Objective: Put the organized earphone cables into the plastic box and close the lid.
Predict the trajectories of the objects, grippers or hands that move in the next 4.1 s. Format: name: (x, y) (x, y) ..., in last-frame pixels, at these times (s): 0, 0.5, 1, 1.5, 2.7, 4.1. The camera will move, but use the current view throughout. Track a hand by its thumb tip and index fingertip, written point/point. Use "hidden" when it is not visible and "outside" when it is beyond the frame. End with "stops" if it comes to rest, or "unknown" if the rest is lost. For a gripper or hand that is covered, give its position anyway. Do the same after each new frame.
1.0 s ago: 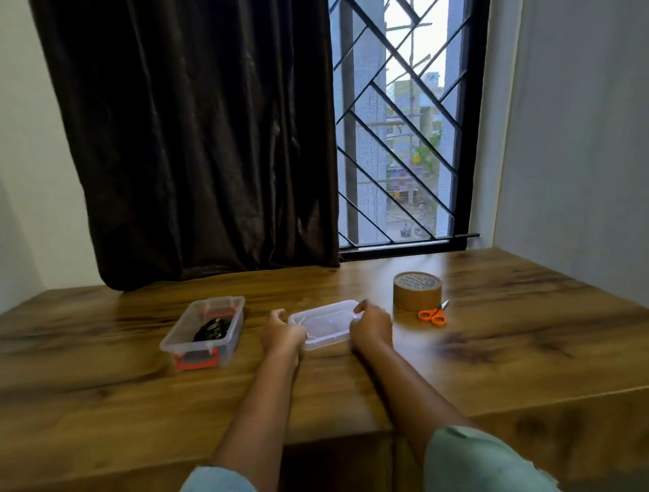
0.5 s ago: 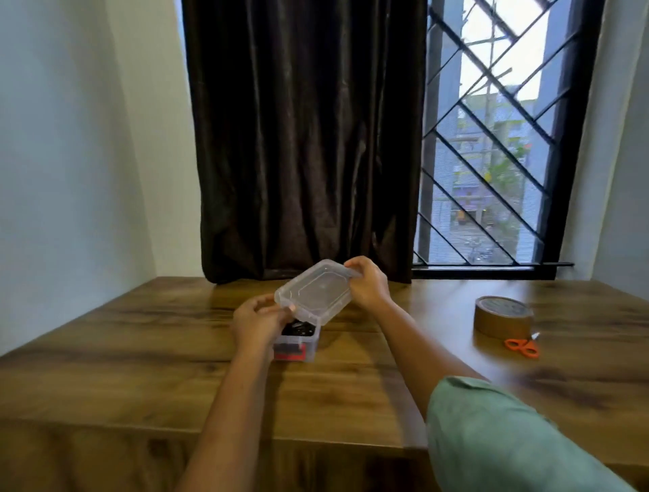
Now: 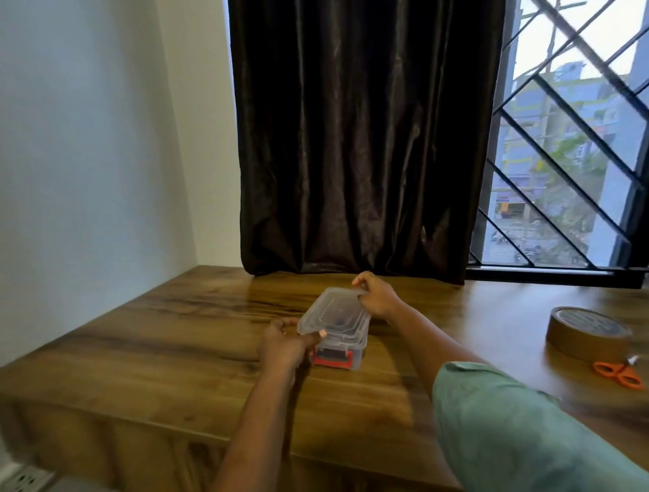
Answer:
clear plastic lid: (334, 312) (337, 312) (377, 329) (411, 343) (401, 340) (342, 329)
clear plastic box with red latches: (341, 343) (340, 342) (374, 353) (410, 368) (406, 366) (342, 350)
left hand: (327, 330)/(303, 322) (333, 331)/(312, 318) (334, 326)/(327, 325) (376, 332)/(366, 341) (359, 338)/(349, 326) (430, 398)/(422, 362)
right hand: (363, 296)/(354, 286) (356, 299)/(351, 292) (412, 332)/(418, 340) (441, 343)/(444, 350) (441, 328)/(441, 326) (577, 386)/(595, 369)

